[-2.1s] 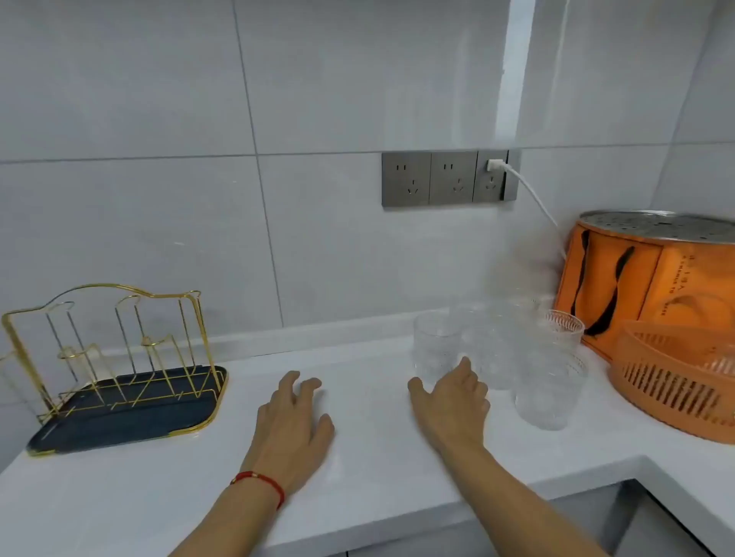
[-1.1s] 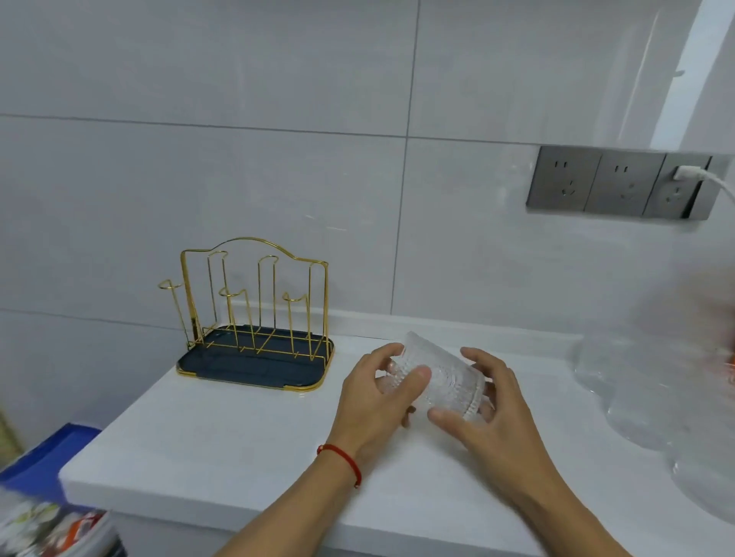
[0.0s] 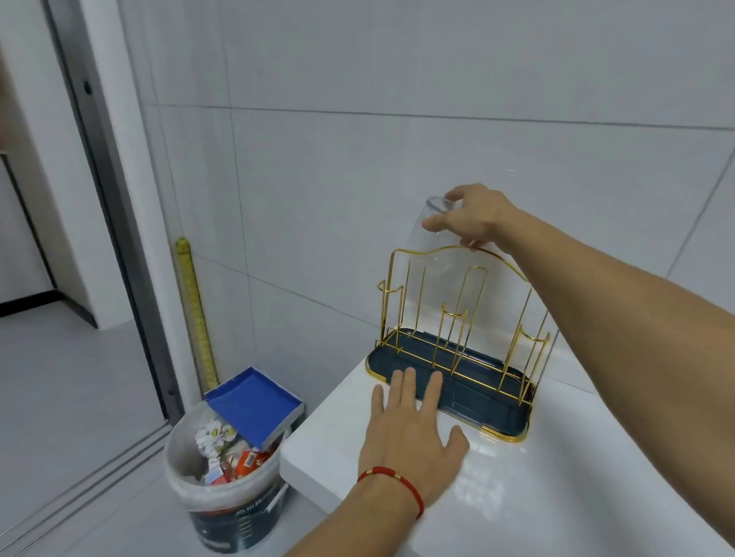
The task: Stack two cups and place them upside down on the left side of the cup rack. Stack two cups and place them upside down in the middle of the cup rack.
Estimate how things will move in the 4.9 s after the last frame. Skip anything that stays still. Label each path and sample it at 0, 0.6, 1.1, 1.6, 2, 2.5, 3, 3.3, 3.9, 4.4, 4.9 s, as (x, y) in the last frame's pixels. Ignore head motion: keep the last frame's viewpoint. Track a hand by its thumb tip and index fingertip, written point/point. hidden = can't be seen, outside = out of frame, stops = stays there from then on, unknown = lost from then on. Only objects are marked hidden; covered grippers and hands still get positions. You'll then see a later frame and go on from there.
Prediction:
clear ribbed glass cup: (432, 230) (418, 275) stops
clear ribbed glass cup: outside outside outside outside outside outside (645, 484) (685, 343) (497, 225) (482, 286) (469, 298)
left hand: (459, 420)/(438, 366) (456, 418)/(430, 372) (467, 424)/(445, 426) outside outside outside (641, 485)/(597, 416) (497, 444)/(480, 385) (489, 439)/(463, 403) (484, 438)/(463, 402) (471, 437)/(462, 406)
right hand: (425, 222)/(448, 197) (423, 277)/(408, 243) (646, 335)/(617, 323) outside unknown

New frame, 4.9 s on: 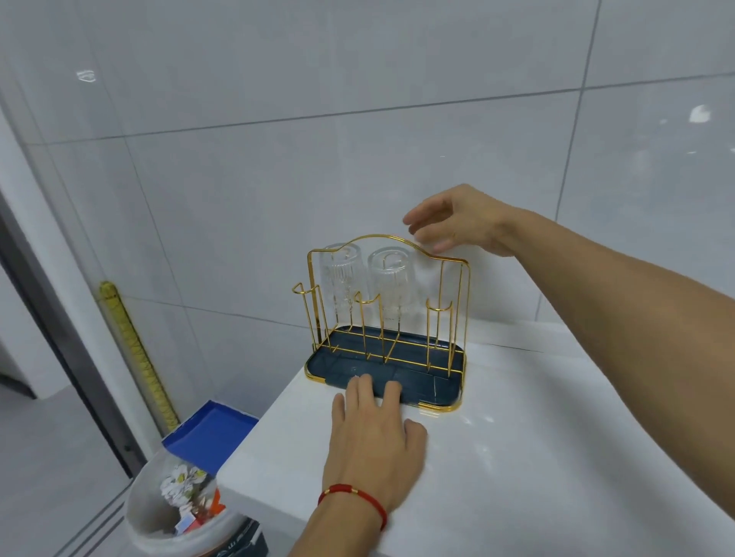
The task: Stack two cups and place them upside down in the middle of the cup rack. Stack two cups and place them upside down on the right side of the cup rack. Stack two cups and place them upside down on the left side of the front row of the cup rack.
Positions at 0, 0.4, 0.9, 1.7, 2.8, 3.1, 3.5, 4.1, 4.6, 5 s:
clear ribbed glass cup: outside outside outside outside (536, 333) (389, 252) (318, 272) (309, 319) stops
left hand: (407, 417)/(399, 389) (406, 427)/(410, 418) outside outside (406, 427)/(392, 383) (402, 427)/(395, 385) (395, 427)/(393, 387) (392, 430)/(396, 392) (481, 434)/(485, 398) outside
right hand: (420, 240)/(408, 224) (607, 420)/(582, 417) outside outside (600, 333)/(608, 292) (400, 244)/(416, 199) (297, 255)/(306, 216) (289, 290)/(298, 263) (608, 428)/(587, 404) outside

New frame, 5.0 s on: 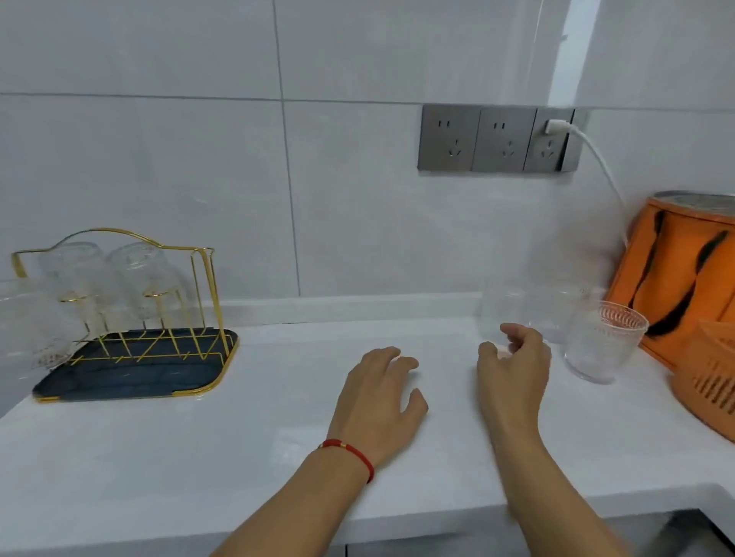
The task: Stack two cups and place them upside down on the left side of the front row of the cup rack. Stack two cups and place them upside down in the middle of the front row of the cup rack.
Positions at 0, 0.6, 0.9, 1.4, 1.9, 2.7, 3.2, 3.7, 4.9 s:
clear ribbed glass cup: (603, 341) (610, 334) (512, 327) (316, 362) (275, 252) (205, 262) (206, 275) (213, 276) (213, 276)
clear ribbed glass cup: (504, 311) (504, 311) (504, 311) (504, 311) (504, 311) (504, 311) (504, 311) (504, 311) (471, 296)
left hand: (417, 388)/(415, 358) (430, 399)/(427, 356) (429, 380)/(411, 336) (306, 345)/(296, 319) (208, 401)/(207, 369) (199, 406)/(211, 382) (199, 407)/(212, 381) (213, 413)/(217, 380) (450, 369)/(428, 338)
right hand: (492, 349)/(507, 327) (567, 338)/(643, 340) (473, 339)/(533, 294) (348, 364)/(349, 325) (289, 231)/(306, 216) (195, 242)/(187, 226) (205, 270)/(212, 241) (370, 358)/(358, 316) (445, 311)/(490, 288)

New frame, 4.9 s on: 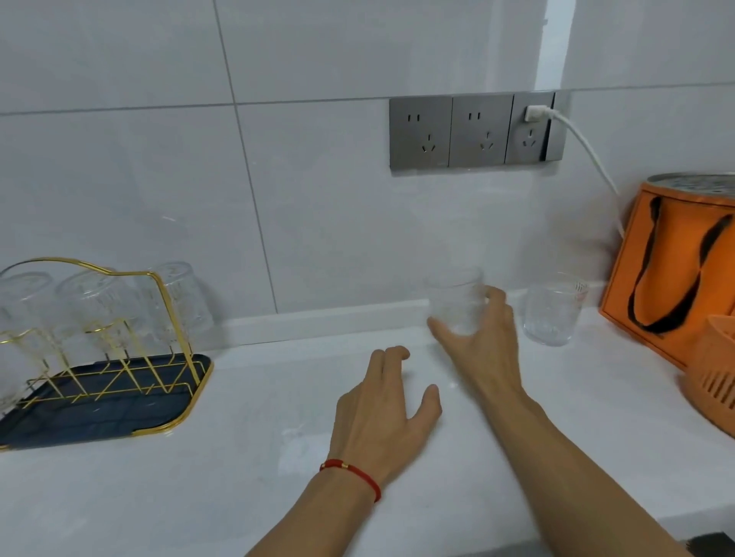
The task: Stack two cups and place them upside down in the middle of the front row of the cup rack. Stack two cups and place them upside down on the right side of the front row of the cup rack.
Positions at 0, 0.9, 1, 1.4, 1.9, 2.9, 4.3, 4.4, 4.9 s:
clear ribbed glass cup: (457, 301) (211, 367) (180, 341) outside (30, 366) (35, 371) stops
clear ribbed glass cup: (554, 310) (554, 310) (554, 310) (554, 310) (554, 310) (554, 310) (262, 379) (237, 382) (110, 291)
left hand: (434, 388)/(410, 353) (140, 409)/(146, 387) (118, 452)/(113, 418) (125, 462)/(130, 415) (123, 462)/(128, 416) (378, 386)/(377, 361) (228, 375)/(250, 366) (185, 386)/(207, 365) (181, 467)/(168, 412)
right hand: (430, 321)/(477, 292) (229, 349)/(251, 324) (187, 328)/(221, 290) outside outside/(33, 298) (463, 323)/(471, 310) (274, 372)/(275, 360) (244, 373)/(254, 344) (55, 277)/(109, 210)

